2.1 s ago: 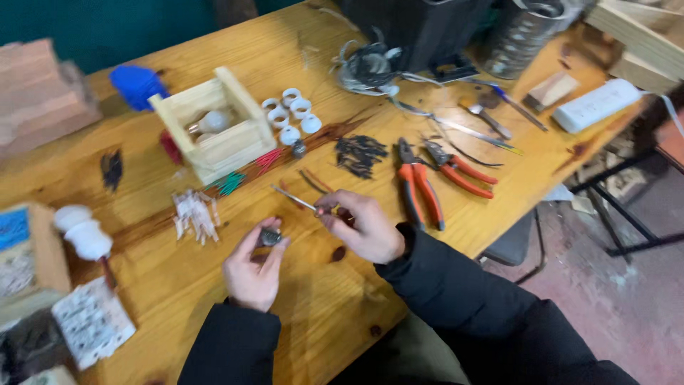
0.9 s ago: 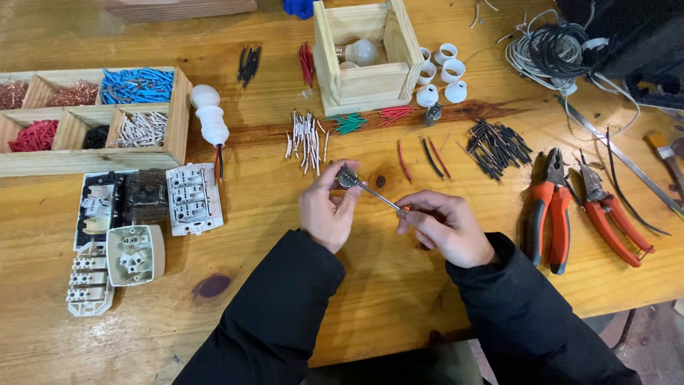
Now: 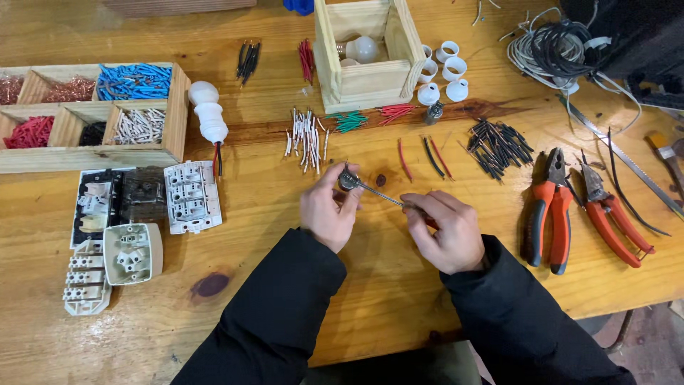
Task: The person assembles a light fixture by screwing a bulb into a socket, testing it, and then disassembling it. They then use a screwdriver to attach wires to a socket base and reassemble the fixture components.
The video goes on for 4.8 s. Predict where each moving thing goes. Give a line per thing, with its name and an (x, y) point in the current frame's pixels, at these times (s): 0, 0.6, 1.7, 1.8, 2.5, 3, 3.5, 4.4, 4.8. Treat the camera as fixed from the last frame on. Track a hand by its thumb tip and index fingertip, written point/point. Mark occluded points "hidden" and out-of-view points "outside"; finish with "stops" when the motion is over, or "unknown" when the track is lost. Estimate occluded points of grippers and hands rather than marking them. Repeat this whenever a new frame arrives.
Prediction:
orange-handled screwdriver: (404, 204) (403, 204) (399, 203) (400, 207) (400, 206) (401, 205) (400, 205) (485, 208) (481, 205)
metal socket core: (347, 180) (344, 182) (344, 182) (344, 182) (344, 181) (345, 181) (344, 182) (371, 197) (384, 214)
short black wire: (346, 167) hidden (328, 182) (328, 183) (328, 182) (328, 183) (326, 182) (358, 171) (386, 177)
left hand: (360, 186)/(355, 166) (354, 188)/(346, 152) (351, 189)/(346, 150) (350, 188)/(344, 150) (352, 189)/(347, 150) (353, 188)/(348, 152) (351, 186)/(346, 151) (394, 206)/(379, 189) (398, 222)/(386, 207)
right hand: (410, 207)/(401, 201) (411, 207)/(401, 193) (404, 209)/(397, 202) (399, 214)/(396, 195) (397, 212)/(400, 195) (404, 211)/(400, 199) (406, 207)/(404, 202) (484, 220)/(494, 211) (387, 203)/(392, 186)

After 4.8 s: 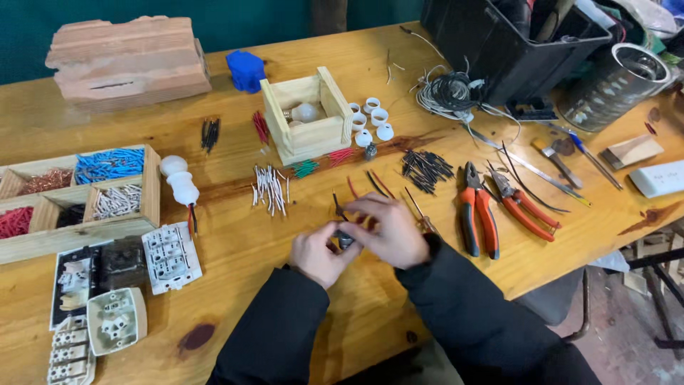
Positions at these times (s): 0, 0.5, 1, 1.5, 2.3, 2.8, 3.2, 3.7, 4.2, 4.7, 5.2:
metal socket core: (344, 237) (346, 236) (340, 230) (328, 225) (341, 219) (392, 178) (396, 144) (391, 145) stops
short black wire: (339, 206) (374, 170) (347, 183) (343, 189) stops
left hand: (357, 242)/(345, 232) (363, 240)/(347, 229) (356, 238)/(341, 220) (344, 227)/(326, 208) (342, 232)/(332, 213) (362, 218)/(354, 224) (358, 199)/(352, 210) (353, 197)/(348, 208) (352, 207)/(337, 235) (314, 280)/(306, 319) (267, 244)/(266, 280)
right hand: (342, 225)/(344, 211) (376, 184)/(375, 174) (350, 194)/(352, 188) (331, 223)/(331, 210) (350, 221)/(349, 210) (401, 182)/(400, 171) (400, 147)/(401, 138) (397, 149)/(400, 132) (387, 198)/(386, 190) (332, 257)/(330, 254) (297, 244)/(311, 260)

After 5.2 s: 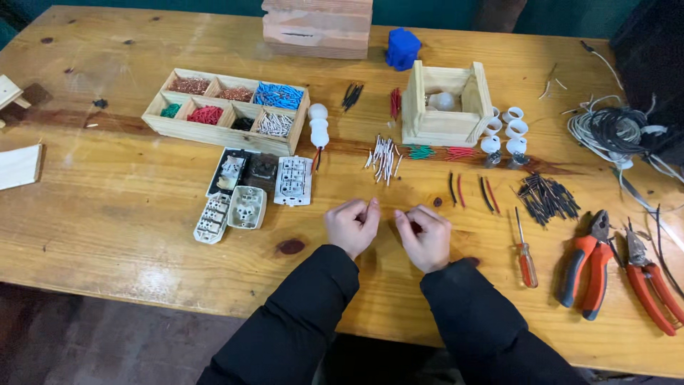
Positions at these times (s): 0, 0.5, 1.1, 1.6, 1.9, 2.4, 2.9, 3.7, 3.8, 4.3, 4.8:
white lamp socket with red and black wires: (320, 137) (320, 137) (337, 136) (389, 183) (407, 176) (409, 197) (404, 193) (404, 189) stops
white light bulb: (317, 113) (317, 113) (330, 110) (430, 182) (446, 191) (448, 210) (442, 208) (443, 203) (444, 203) (443, 200) (445, 196)
white plastic socket ring: (318, 125) (318, 125) (333, 123) (409, 182) (425, 183) (427, 205) (422, 201) (422, 196) stops
left hand: (374, 199)/(362, 227) (329, 176)/(332, 204) (360, 180)/(357, 201) (402, 192)/(389, 156) (414, 174)/(414, 176) (423, 190)/(423, 192) (422, 182)/(416, 192) (420, 174)/(403, 187) (421, 176)/(406, 187) (415, 180)/(409, 187) (418, 174)/(402, 188)
right hand: (397, 210)/(402, 229) (331, 153)/(337, 142) (326, 121)/(335, 110) (408, 189)/(413, 184) (455, 192)/(439, 191) (440, 213)/(435, 202) (425, 224)/(443, 190) (437, 214)/(439, 191) (434, 218)/(441, 190) (435, 213)/(443, 188) (436, 209)/(442, 197)

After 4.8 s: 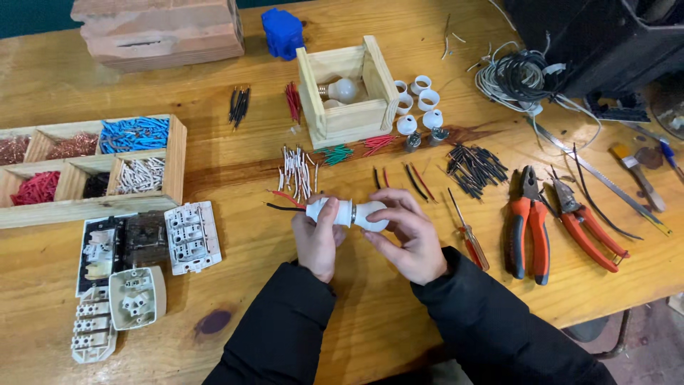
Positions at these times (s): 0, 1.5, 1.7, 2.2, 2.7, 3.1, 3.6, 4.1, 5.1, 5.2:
white lamp socket with red and black wires: (324, 210) (322, 214) (323, 213) (325, 213) (325, 213) (337, 212) (347, 225) stops
white light bulb: (371, 216) (395, 103) (358, 74) (349, 92) (351, 95) (358, 95) stops
white plastic socket ring: (344, 213) (343, 217) (343, 216) (346, 216) (347, 216) (358, 214) (369, 229) (361, 227) (370, 225) (372, 227)
left hand: (336, 193)/(323, 213) (331, 201)/(334, 205) (331, 201)/(328, 204) (335, 200)/(335, 209) (338, 199)/(338, 209) (354, 203)/(349, 201) (360, 215)/(355, 207) (344, 215)/(348, 225) (349, 211)/(354, 230) (349, 216)/(351, 239)
right hand: (366, 232)/(368, 219) (396, 127)/(401, 90) (361, 89)/(358, 61) (360, 96)/(351, 81) (349, 103)/(349, 81) (356, 223)/(351, 189) (362, 243)/(368, 213) (359, 250)/(368, 202) (365, 239)/(369, 217) (367, 239)/(370, 225)

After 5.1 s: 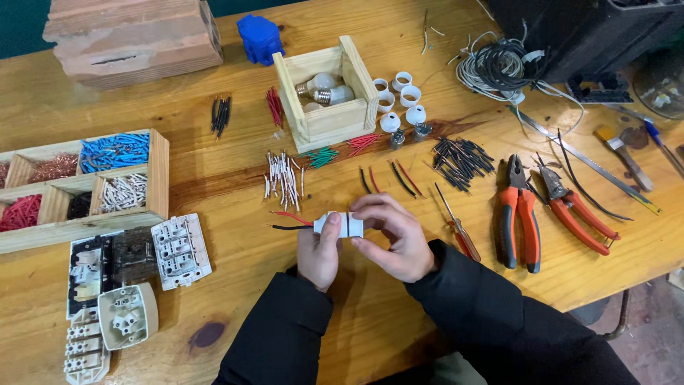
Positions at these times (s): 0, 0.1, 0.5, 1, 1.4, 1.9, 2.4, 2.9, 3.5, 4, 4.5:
white lamp socket with red and black wires: (331, 225) (332, 225) (332, 225) (330, 223) (330, 223) (331, 223) (329, 222) (333, 219) (394, 203) (388, 206) (393, 199)
white plastic socket ring: (356, 225) (357, 226) (356, 224) (354, 223) (354, 222) (356, 221) (361, 221) (393, 204) (525, 181) (452, 84) (425, 76)
left hand: (337, 211)/(344, 230) (337, 217)/(342, 240) (339, 214)/(342, 230) (334, 216)/(340, 245) (337, 214)/(343, 233) (339, 216)/(337, 244) (332, 206)/(336, 236) (339, 209)/(344, 234) (406, 201)/(400, 202) (395, 203)/(394, 204) (401, 197)/(398, 211)
right hand: (352, 239)/(354, 217) (353, 239)/(355, 225) (352, 242)/(354, 200) (353, 236)/(351, 215) (352, 239)/(351, 206) (357, 235)/(352, 208) (357, 235)/(357, 209) (375, 217)/(382, 185) (506, 195)/(516, 160) (445, 96)/(450, 68) (423, 86)/(420, 66)

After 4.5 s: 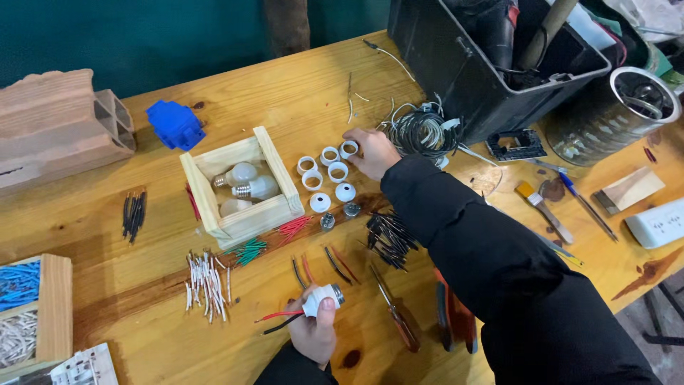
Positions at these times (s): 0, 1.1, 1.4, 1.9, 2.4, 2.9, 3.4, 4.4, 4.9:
white lamp socket with red and black wires: (322, 299) (310, 325) (260, 384) (247, 368) (258, 352) (264, 344) (268, 331) (267, 331) (273, 328)
left hand: (329, 300)/(329, 309) (280, 303)/(306, 306) (247, 369)/(278, 321) (249, 345)/(277, 321) (252, 353)/(270, 304) (239, 349)/(265, 301) (264, 332)/(264, 301) (259, 335)/(269, 319) (271, 336)/(266, 305)
right hand: (350, 156)/(345, 138) (308, 368)/(302, 321) outside/(260, 368) (242, 384)/(243, 346) (252, 364)/(246, 343) (261, 361)/(269, 329) (266, 359)/(275, 314) (277, 351)/(272, 313) (281, 344)/(281, 305)

